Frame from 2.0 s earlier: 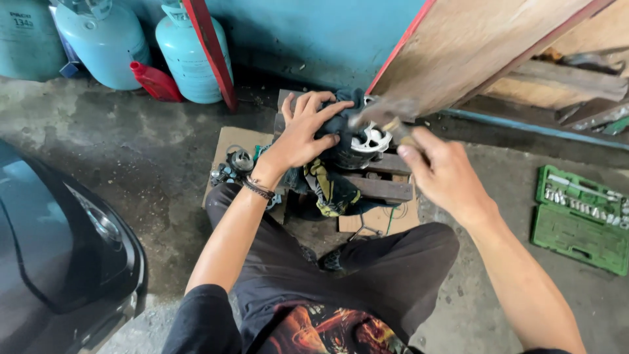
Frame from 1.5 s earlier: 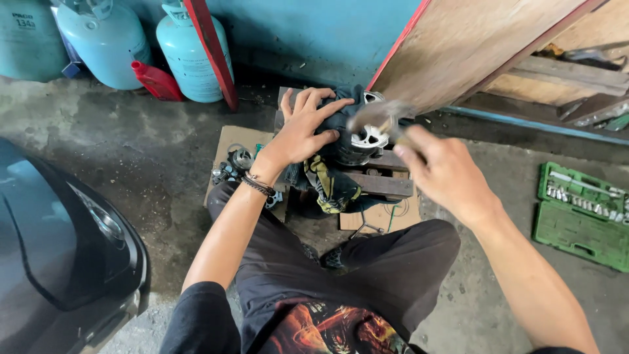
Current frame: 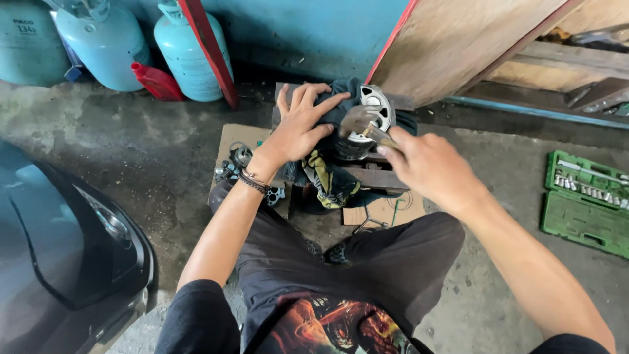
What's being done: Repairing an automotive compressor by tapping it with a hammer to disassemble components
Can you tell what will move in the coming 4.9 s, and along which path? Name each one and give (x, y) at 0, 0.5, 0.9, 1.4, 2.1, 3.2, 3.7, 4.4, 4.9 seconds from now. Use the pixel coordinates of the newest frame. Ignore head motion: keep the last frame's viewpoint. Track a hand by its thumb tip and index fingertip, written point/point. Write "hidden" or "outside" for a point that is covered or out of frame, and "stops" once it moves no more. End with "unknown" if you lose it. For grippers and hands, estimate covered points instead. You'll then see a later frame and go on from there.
claw hammer with wooden handle: (379, 137) (377, 136) (394, 122) (478, 138) (484, 182) (432, 132) (425, 120) (422, 126) (421, 125)
metal automotive compressor: (366, 123) (364, 122) (359, 135) (361, 124) (358, 124) (352, 138) stops
dark cloth with yellow print: (335, 115) (336, 110) (334, 112) (335, 107) (330, 101) (341, 113) (341, 119) (324, 120) (324, 122)
left hand: (333, 129)/(347, 96) (331, 129)/(346, 95) (329, 129)/(345, 95) (337, 120)/(342, 85) (351, 52)/(362, 49) (384, 106)/(391, 95) (380, 104)/(387, 95) (374, 101)/(397, 69) (374, 101)/(396, 68)
right hand: (387, 154)/(396, 148) (382, 153)/(391, 146) (391, 142)/(397, 135) (472, 148)/(464, 160) (478, 191)/(468, 195) (431, 147)/(427, 153) (430, 142)/(434, 143) stops

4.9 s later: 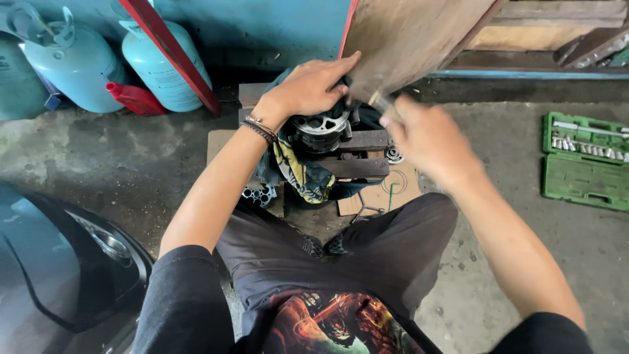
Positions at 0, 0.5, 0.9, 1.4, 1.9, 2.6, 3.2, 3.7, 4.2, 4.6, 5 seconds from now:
claw hammer with wooden handle: (383, 106) (399, 97) (403, 110) (399, 123) (384, 131) (376, 113) (387, 107) (378, 112) (372, 121) (417, 107) (360, 73)
metal automotive compressor: (322, 129) (322, 131) (324, 129) (323, 129) (323, 139) (320, 139) (321, 142) (320, 142) (319, 140) (321, 136) (321, 142)
dark cloth with yellow print: (292, 118) (329, 109) (338, 97) (333, 93) (328, 105) (324, 101) (326, 103) (325, 101) (326, 100) (313, 104) (314, 110)
left hand: (338, 90)/(355, 53) (340, 90)/(354, 53) (329, 107)/(332, 93) (329, 102)/(332, 95) (330, 116)/(343, 82) (324, 116)/(321, 56) (320, 116)/(315, 54) (320, 117)/(317, 57) (321, 113)/(322, 61) (310, 63)/(308, 64) (296, 96)/(314, 67)
right hand: (392, 124)/(403, 122) (402, 113)/(413, 119) (404, 127)/(417, 139) (398, 141)/(409, 151) (384, 146)/(398, 154) (383, 131)/(400, 137) (388, 128)/(397, 132) (382, 132)/(398, 135) (378, 138)/(395, 140) (409, 115)/(414, 132) (360, 85)/(372, 102)

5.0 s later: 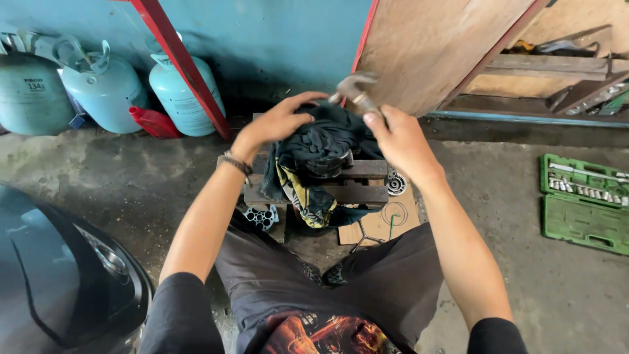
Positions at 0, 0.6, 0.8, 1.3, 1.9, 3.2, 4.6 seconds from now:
claw hammer with wooden handle: (368, 106) (353, 101) (348, 100) (348, 96) (349, 105) (319, 121) (331, 143)
dark cloth with yellow print: (324, 136) (322, 136) (323, 138) (321, 137) (324, 137) (307, 142) (300, 137)
left hand: (309, 123)/(326, 99) (313, 120)/(316, 112) (312, 121)/(316, 113) (310, 118)/(313, 110) (310, 117)/(316, 107) (288, 134)/(294, 121) (287, 133)/(292, 118)
right hand: (368, 116)/(377, 131) (351, 115)/(364, 120) (350, 112)/(363, 119) (349, 110)/(362, 118) (349, 118)/(364, 124) (320, 136)/(332, 136) (336, 155)/(348, 157)

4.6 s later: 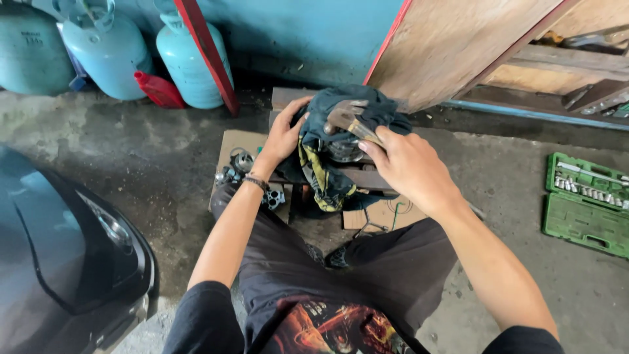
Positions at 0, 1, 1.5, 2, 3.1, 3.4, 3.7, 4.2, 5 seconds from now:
claw hammer with wooden handle: (363, 132) (360, 134) (401, 129) (387, 145) (399, 138) (390, 139) (389, 137) (402, 133) (447, 195)
metal automotive compressor: (344, 150) (343, 150) (349, 146) (345, 151) (353, 148) (349, 150) (350, 151) (355, 149) (350, 118)
dark cloth with yellow print: (322, 120) (319, 121) (330, 118) (330, 117) (337, 109) (338, 109) (336, 109) (340, 115) (291, 110)
left hand: (309, 114)/(316, 99) (309, 116)/(315, 99) (309, 114)/(315, 98) (308, 113)/(313, 97) (339, 147)/(340, 143) (334, 147)/(336, 143) (335, 147)/(336, 142) (337, 152)/(337, 134) (249, 68)/(250, 65)
right hand: (368, 145)/(379, 147) (364, 149)/(374, 148) (396, 144)/(407, 155) (391, 154)/(402, 167) (395, 155)/(405, 161) (391, 154)/(401, 154) (389, 155)/(397, 158) (403, 142)/(404, 153) (445, 196)/(433, 206)

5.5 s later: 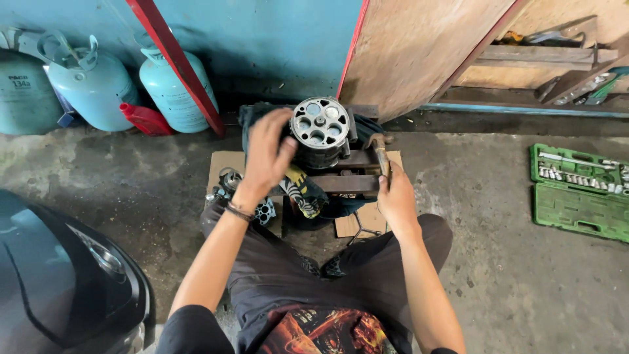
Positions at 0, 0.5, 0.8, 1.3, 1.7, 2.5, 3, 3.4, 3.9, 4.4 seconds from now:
claw hammer with wooden handle: (383, 165) (377, 165) (382, 167) (379, 154) (388, 174) (388, 174) (388, 174) (388, 174) (388, 174) (388, 179)
metal automotive compressor: (320, 131) (329, 132) (331, 133) (320, 137) (302, 157) (310, 178) (311, 180) (317, 177) (324, 176) (322, 170)
left hand: (294, 141)/(294, 114) (338, 161)/(335, 95) (334, 157)/(338, 98) (321, 166)/(323, 100) (300, 190)/(277, 133) (306, 227)/(305, 198) (307, 227)/(319, 216) (325, 220)/(341, 212) (323, 217)/(324, 128) (326, 211)/(320, 131)
right hand: (383, 176)/(391, 163) (371, 179)/(383, 160) (369, 175)/(387, 154) (344, 171)/(361, 149) (320, 181)/(324, 148) (302, 227)/(344, 155) (323, 228)/(345, 161) (344, 218)/(348, 150) (347, 209)/(348, 143) (382, 214)/(394, 198)

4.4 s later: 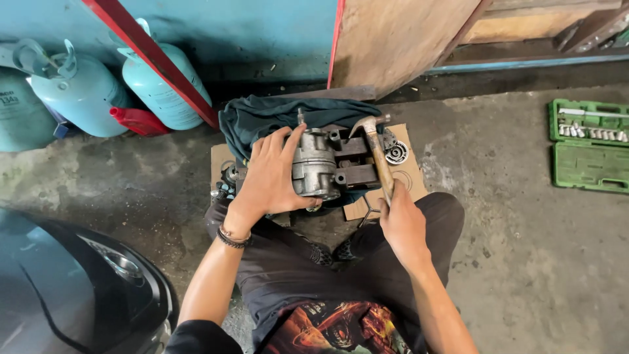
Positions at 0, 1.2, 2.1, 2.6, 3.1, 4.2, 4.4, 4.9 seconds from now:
claw hammer with wooden handle: (382, 167) (379, 235) (380, 230) (382, 241) (381, 224) (418, 214) (420, 212) (413, 180)
metal automotive compressor: (311, 164) (311, 169) (311, 169) (310, 168) (312, 168) (311, 134) stops
left hand: (318, 207)/(304, 123) (313, 212)/(304, 127) (311, 213)/(304, 129) (312, 212)/(305, 128) (314, 209)/(306, 128) (327, 173)/(328, 142) (325, 169)/(335, 146) (334, 180)/(320, 135)
right hand: (381, 202)/(393, 184) (390, 230)/(392, 223) (390, 224)/(393, 214) (392, 225)/(393, 217) (387, 216)/(391, 210) (406, 226)/(403, 225) (407, 227)/(403, 225) (410, 206)/(402, 205)

